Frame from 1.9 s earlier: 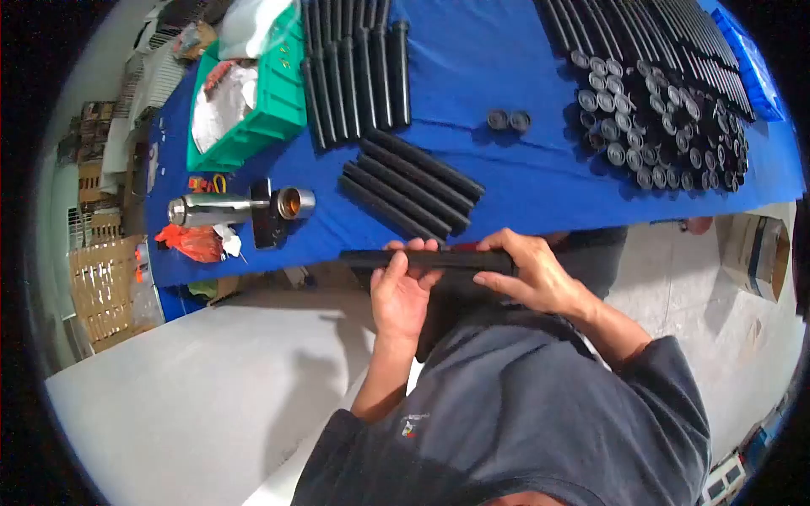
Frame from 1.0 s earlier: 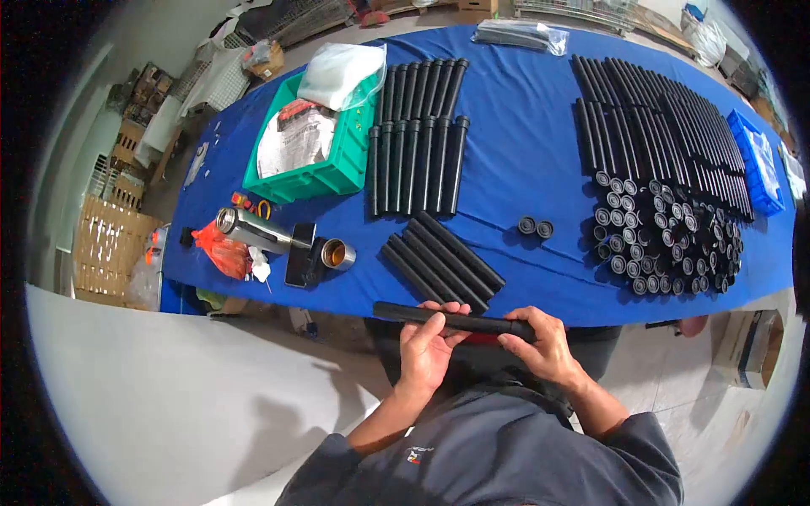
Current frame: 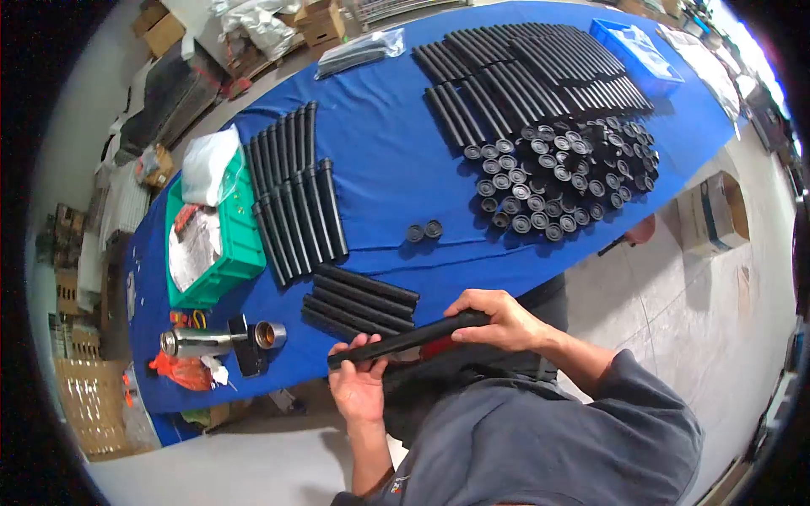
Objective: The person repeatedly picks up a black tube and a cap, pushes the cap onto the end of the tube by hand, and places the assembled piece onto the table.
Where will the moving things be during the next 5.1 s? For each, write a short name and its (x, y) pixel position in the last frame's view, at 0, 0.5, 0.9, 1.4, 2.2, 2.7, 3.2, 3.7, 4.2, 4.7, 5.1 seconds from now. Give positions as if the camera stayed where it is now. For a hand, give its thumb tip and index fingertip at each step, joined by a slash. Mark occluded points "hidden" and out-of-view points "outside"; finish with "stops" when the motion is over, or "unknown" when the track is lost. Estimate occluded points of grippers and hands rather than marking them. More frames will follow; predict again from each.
black tube with end cap: (409, 339) (409, 346) (402, 344) (408, 340) (422, 311) (314, 167) (318, 123) stops
left hand: (344, 363)/(342, 344) (357, 359)/(352, 342) (355, 358)/(346, 342) (345, 357)/(342, 344) (422, 366)/(418, 339) (302, 340)/(320, 345) (321, 335)/(323, 341) stops
right hand: (455, 335)/(449, 312) (452, 350)/(446, 327) (451, 344)/(441, 320) (458, 342)/(448, 319) (439, 290)/(440, 271) (322, 181)/(331, 180) (319, 134)/(329, 133) (320, 142)/(330, 139) (318, 140)/(327, 136) (316, 137)/(334, 136) (351, 127)/(354, 125)

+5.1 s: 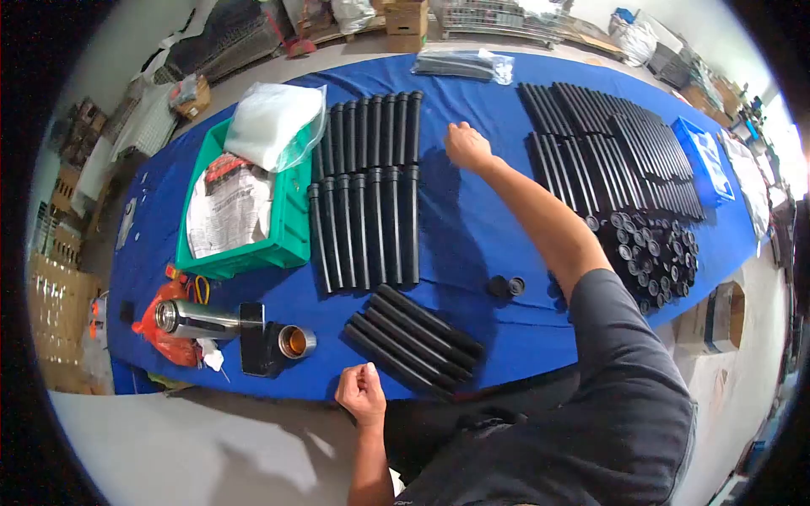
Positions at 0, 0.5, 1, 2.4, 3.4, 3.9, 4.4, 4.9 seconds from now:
black plastic tube: (396, 362) (396, 362) (396, 362) (393, 398) (468, 437) (470, 432) (452, 425) (449, 438)
left hand: (369, 363)/(367, 372) (370, 361)/(367, 367) (372, 359)/(365, 354) (381, 386)/(374, 375) (458, 450)/(449, 434) (461, 449)/(461, 434) (386, 430)/(387, 414) (388, 443)/(403, 444)
right hand: (449, 142)/(451, 141) (543, 177)/(543, 176) (545, 180)/(541, 164) (512, 370)/(523, 329) (489, 448)/(479, 427) (485, 448)/(478, 411) (493, 440)/(479, 415) (492, 444)/(483, 423)

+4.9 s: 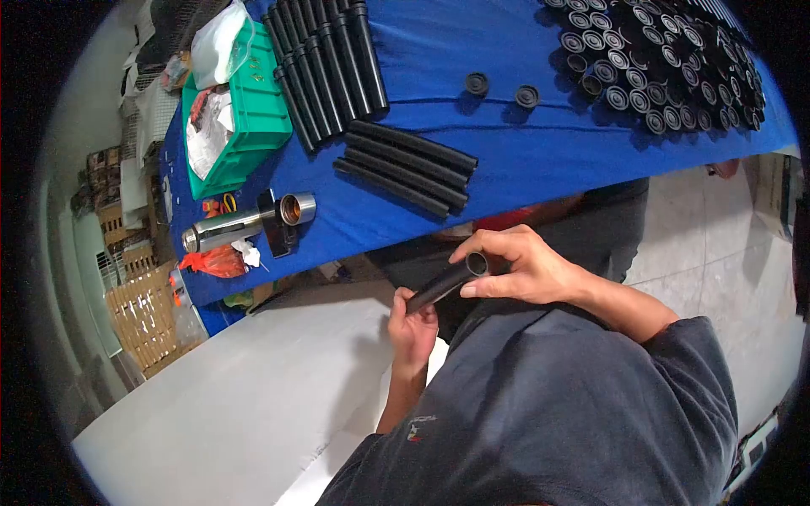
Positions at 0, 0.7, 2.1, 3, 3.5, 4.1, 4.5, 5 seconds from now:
black plastic tube: (444, 285) (404, 244) (402, 258) (403, 246) (407, 216) (403, 212) stops
round black cap: (528, 96) (528, 96) (487, 234) (490, 238) (485, 207) (473, 207) stops
left hand: (391, 295)/(408, 295) (334, 322)/(356, 230) (419, 256)/(410, 235) (423, 246)/(420, 226) (368, 231)/(367, 209) (369, 225)/(368, 202) (371, 221)/(371, 196) (364, 218)/(365, 194)
right hand: (467, 293)/(458, 261) (478, 198)/(475, 207) (481, 256)/(474, 224) (470, 263)/(465, 223) (461, 225)/(464, 197) (452, 224)/(451, 190) stops

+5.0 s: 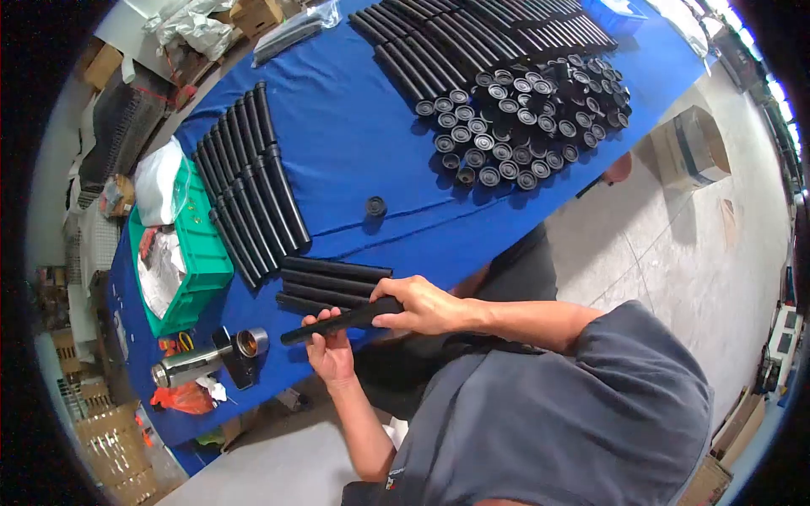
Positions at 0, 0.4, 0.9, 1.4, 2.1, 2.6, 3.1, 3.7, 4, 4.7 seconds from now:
black plastic tube: (342, 321) (338, 320) (332, 324) (334, 326) (332, 327) (335, 322) (315, 282) (305, 181) (304, 187) (297, 186)
round black cap: (392, 306) (388, 304) (391, 302) (392, 305) (390, 306) (398, 292) (342, 202) (284, 132) (283, 149) (281, 143)
left hand: (313, 338)/(309, 318) (316, 337)/(309, 315) (319, 337)/(310, 322) (318, 338)/(313, 320) (318, 336)/(312, 320) (309, 336)/(309, 316) (321, 340)/(301, 313) (305, 323)/(293, 318) stops
right hand: (379, 324)/(376, 300) (376, 319)/(369, 295) (373, 321)/(369, 298) (375, 329)/(372, 306) (374, 324)/(365, 302) (378, 315)/(371, 294) (323, 248)/(322, 229) (297, 184)/(310, 174) (297, 192)/(314, 185) (290, 192)/(303, 180)

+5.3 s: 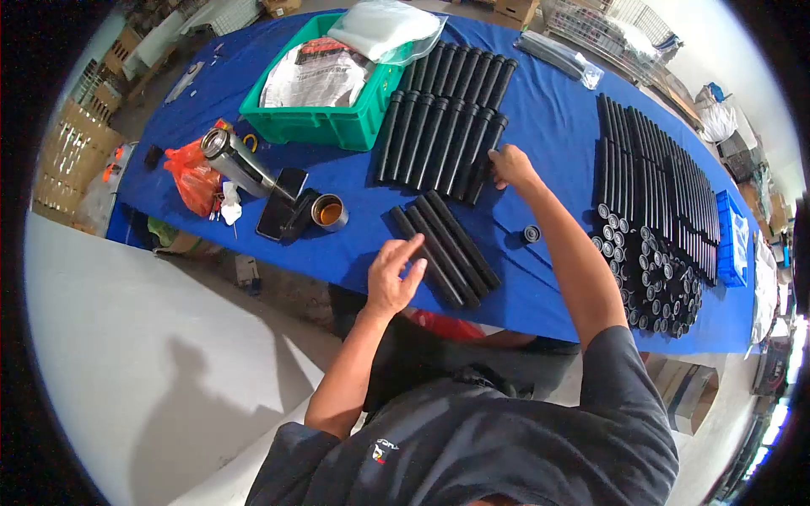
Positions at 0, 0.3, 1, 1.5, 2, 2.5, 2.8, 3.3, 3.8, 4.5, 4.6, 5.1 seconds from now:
black plastic tube: (428, 257) (415, 265) (405, 279) (467, 345) (471, 358) (467, 342) (441, 325) (463, 346) (466, 369) (454, 378) (464, 357) (457, 311)
left hand: (422, 260)/(419, 239) (424, 262)/(417, 258) (417, 268)/(402, 255) (451, 329)/(439, 321) (452, 374)/(454, 349) (460, 364)/(459, 345) (438, 325)/(434, 306) (425, 347)/(424, 321) (452, 380)/(451, 366) (434, 372)/(434, 367) (444, 356)/(446, 341) (468, 326)/(469, 293)
right hand: (488, 150)/(496, 171) (530, 189)/(543, 174) (551, 252)/(572, 227) (484, 369)/(483, 339) (488, 366)/(480, 351) (490, 379)/(492, 323) (476, 371)/(483, 329) (501, 358)/(494, 346) (485, 380)/(474, 358) (477, 381)/(476, 362) (482, 366)/(480, 350) (517, 305)/(512, 299)

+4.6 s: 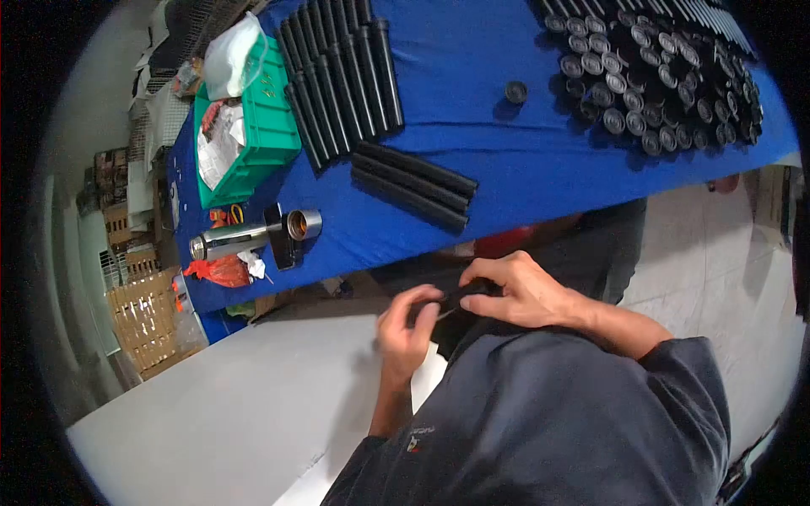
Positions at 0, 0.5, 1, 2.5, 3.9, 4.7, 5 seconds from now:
black plastic tube: (456, 299) (394, 268) (370, 273) (385, 256) (389, 221) stops
round black cap: (515, 92) (515, 92) hidden (468, 249) (458, 211) (457, 213) (452, 217)
left hand: (432, 307)/(429, 289) (414, 276)/(400, 240) (387, 277)/(375, 256) (410, 257)/(402, 234) (377, 233)/(370, 211) (376, 229)/(372, 209) (377, 226)/(373, 204)
right hand: (470, 306)/(470, 284) (457, 224)/(467, 211) (517, 113)/(515, 99) (462, 271)/(459, 234) (441, 223)/(444, 200) (435, 226)/(438, 203) (434, 230)/(432, 199)

